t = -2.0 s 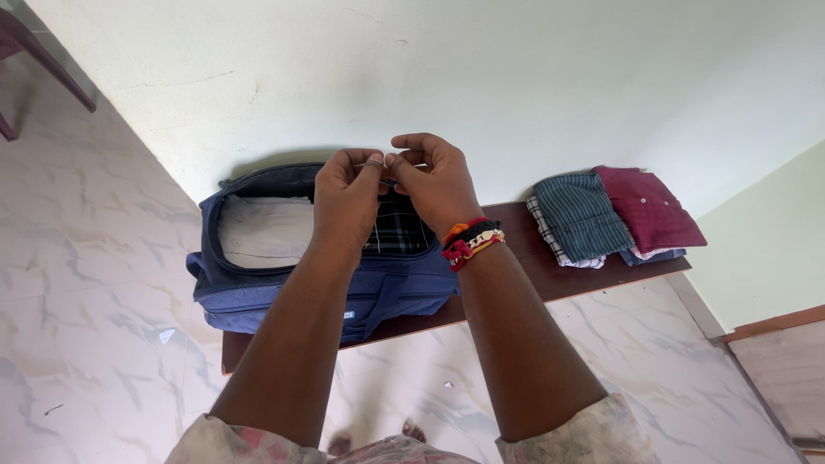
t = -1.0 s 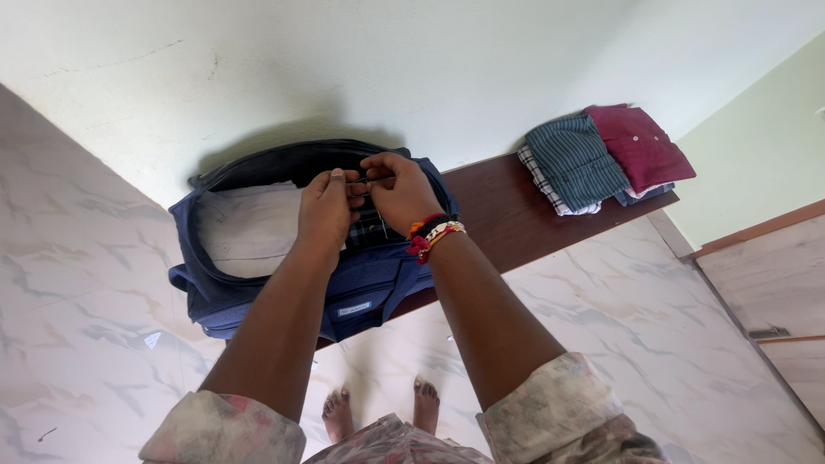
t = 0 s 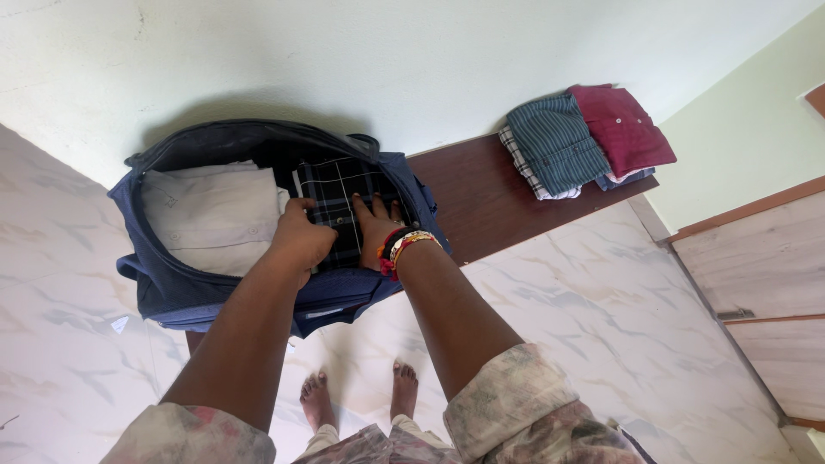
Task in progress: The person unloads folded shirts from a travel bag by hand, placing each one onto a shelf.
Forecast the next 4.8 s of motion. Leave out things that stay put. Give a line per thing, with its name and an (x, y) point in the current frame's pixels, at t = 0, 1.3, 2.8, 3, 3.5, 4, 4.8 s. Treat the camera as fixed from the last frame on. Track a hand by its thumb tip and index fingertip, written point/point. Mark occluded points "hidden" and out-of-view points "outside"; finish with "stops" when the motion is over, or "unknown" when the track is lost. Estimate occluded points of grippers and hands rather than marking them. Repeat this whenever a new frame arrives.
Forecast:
folded black plaid shirt: (346, 214) (340, 205) (312, 180) (314, 178) (315, 152) (330, 144) (325, 149)
left hand: (336, 238)/(307, 202) (313, 203)/(298, 192) (254, 149)/(296, 162) (251, 147)/(298, 156) (236, 119)/(284, 128) (246, 108)/(276, 118) (247, 133)/(247, 99)
right hand: (362, 269)/(355, 193) (312, 270)/(351, 182) (322, 242)/(333, 174) (329, 154)/(342, 166) (372, 124)/(353, 149) (377, 147)/(368, 141) (386, 118)/(372, 125)

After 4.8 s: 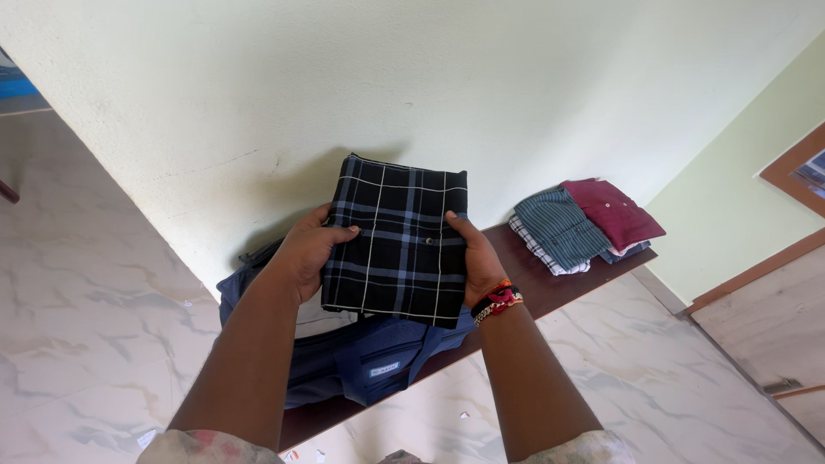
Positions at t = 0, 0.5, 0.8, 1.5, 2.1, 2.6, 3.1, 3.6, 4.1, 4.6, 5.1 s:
folded black plaid shirt: (398, 240) (404, 240) (421, 239) (477, 235) (509, 236) (502, 230) (489, 232) (510, 225) (568, 224) (599, 226) (612, 227)
left hand: (356, 230)/(347, 209) (361, 221)/(362, 210) (374, 209)/(369, 209) (431, 208)/(425, 210) (467, 212)/(460, 213) (457, 204)/(456, 208) (443, 204)/(440, 206) (465, 199)/(462, 195) (530, 202)/(523, 201) (568, 206)/(555, 204) (581, 207)/(566, 204)
right hand: (446, 214)/(430, 221) (434, 247)/(445, 217) (451, 239)/(455, 214) (513, 235)/(509, 210) (553, 223)/(534, 206) (536, 222)/(526, 202) (522, 227)/(520, 206) (543, 224)/(540, 197) (598, 223)/(590, 197) (630, 224)/(616, 199) (647, 221)/(628, 198)

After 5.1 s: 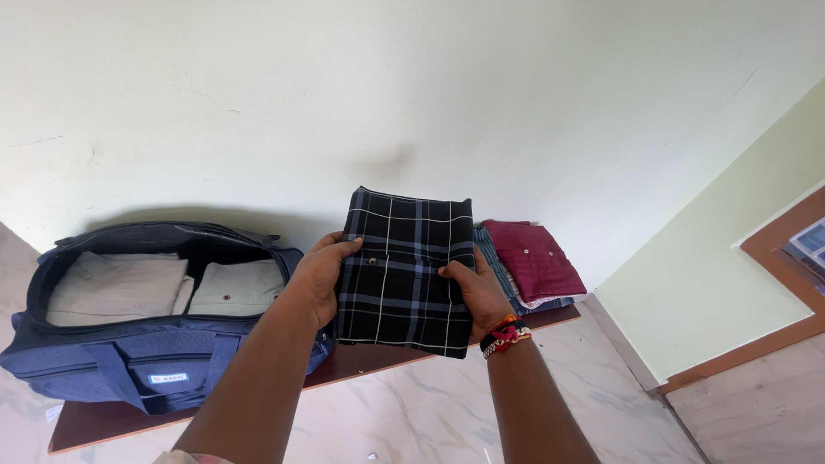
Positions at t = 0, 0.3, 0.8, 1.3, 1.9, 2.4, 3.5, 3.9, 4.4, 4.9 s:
folded black plaid shirt: (407, 268) (401, 266) (388, 265) (387, 262) (426, 256) (458, 255) (504, 253) (499, 252) (482, 245) (466, 247)
left hand: (358, 239)/(363, 236) (353, 235)/(359, 231) (339, 231)/(347, 231) (340, 229)/(347, 229) (382, 226)/(384, 225) (420, 226)/(416, 225) (487, 248)/(449, 235) (480, 247)/(443, 232) (459, 237)/(427, 221) (446, 236)/(409, 226)
right hand: (443, 268)/(445, 241) (437, 269)/(441, 238) (413, 265)/(434, 241) (409, 263)/(431, 237) (458, 257)/(465, 229) (494, 258)/(490, 227) (529, 249)/(523, 226) (529, 248)/(520, 225) (513, 243)/(506, 218) (490, 242)/(492, 222)

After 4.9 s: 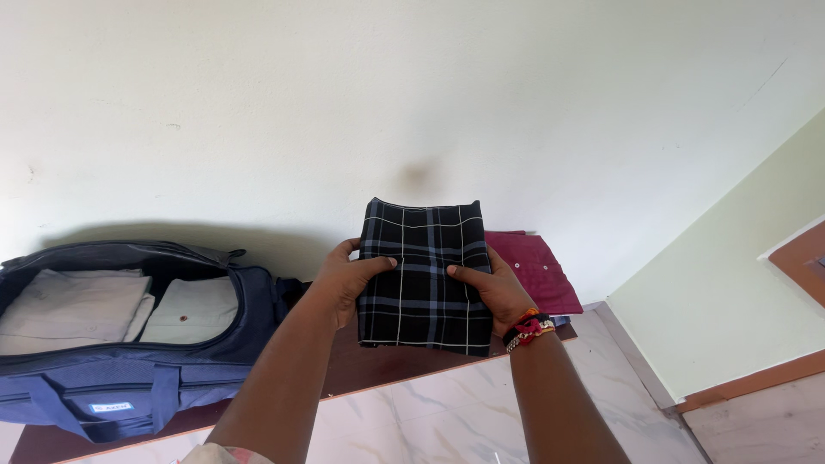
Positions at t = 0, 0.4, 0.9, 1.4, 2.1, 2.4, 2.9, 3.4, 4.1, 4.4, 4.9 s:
folded black plaid shirt: (424, 273) (417, 275) (434, 273) (468, 265) (505, 246) (516, 241) (533, 234) (547, 232) (541, 225) (536, 226) (535, 235)
left hand: (396, 263)/(365, 246) (387, 269)/(351, 250) (403, 267)/(369, 247) (442, 258)/(400, 243) (489, 234)/(441, 224) (502, 230)/(454, 223) (524, 221)/(470, 217) (537, 220)/(482, 212) (530, 213)/(478, 204) (523, 214)/(474, 203) (519, 221)/(474, 207)
right hand: (449, 269)/(458, 243) (442, 272)/(454, 244) (467, 270)/(464, 242) (500, 258)/(492, 236) (532, 238)/(528, 220) (543, 233)/(537, 217) (559, 225)/(550, 212) (573, 223)/(562, 208) (567, 218)/(559, 203) (560, 219)/(554, 206) (567, 230)/(555, 219)

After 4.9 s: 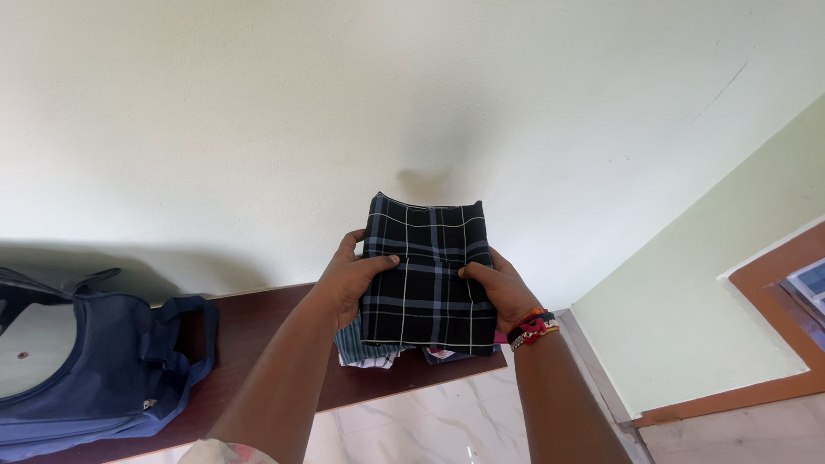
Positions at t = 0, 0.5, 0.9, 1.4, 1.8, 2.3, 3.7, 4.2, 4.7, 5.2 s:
folded black plaid shirt: (428, 273) (447, 269) (481, 266) (498, 267) (499, 270) (490, 275) (466, 286) (460, 288) stops
left hand: (399, 261)/(363, 236) (421, 260)/(386, 233) (459, 257)/(423, 232) (485, 264)/(442, 242) (490, 270)/(443, 250) (486, 268)/(438, 249) (447, 282)/(423, 264) (442, 285)/(416, 267) (439, 286)/(414, 267) (454, 300)/(450, 269)
right hand: (462, 270)/(460, 252) (481, 265)/(477, 247) (519, 262)/(509, 242) (535, 260)/(520, 242) (533, 263)/(520, 244) (517, 268)/(516, 251) (493, 280)/(489, 265) (484, 282)/(480, 269) (478, 285)/(487, 269) (473, 302)/(464, 269)

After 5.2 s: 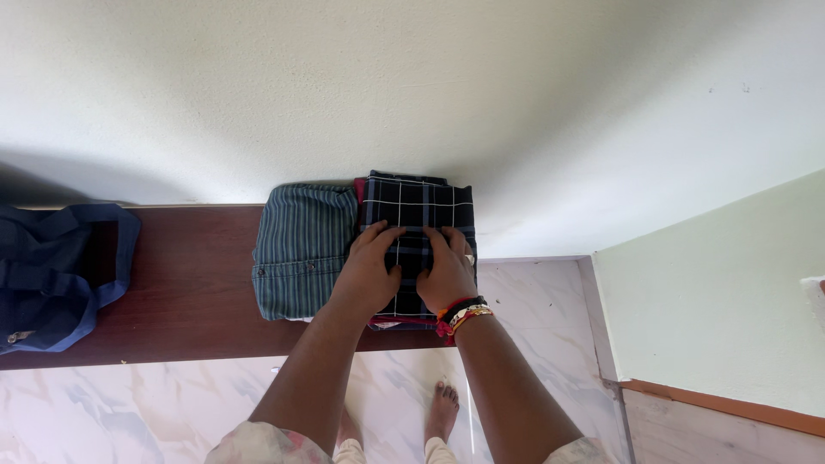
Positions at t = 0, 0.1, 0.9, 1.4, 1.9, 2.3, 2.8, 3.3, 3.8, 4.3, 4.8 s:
left hand: (397, 271)/(402, 228) (399, 281)/(405, 232) (402, 295)/(407, 227) (403, 292)/(407, 227) (402, 291)/(406, 226) (403, 291)/(406, 225) (405, 288)/(407, 224) (392, 270)/(396, 221) (379, 217)/(377, 187) (299, 168)/(316, 166) (176, 133)/(239, 205)
right hand: (427, 274)/(427, 228) (420, 278)/(424, 230) (405, 291)/(418, 226) (405, 290)/(419, 226) (403, 290)/(417, 225) (402, 289)/(418, 225) (404, 290)/(417, 226) (416, 292)/(426, 236) (427, 220)/(433, 217) (422, 165)/(404, 195) (361, 195)/(383, 253)

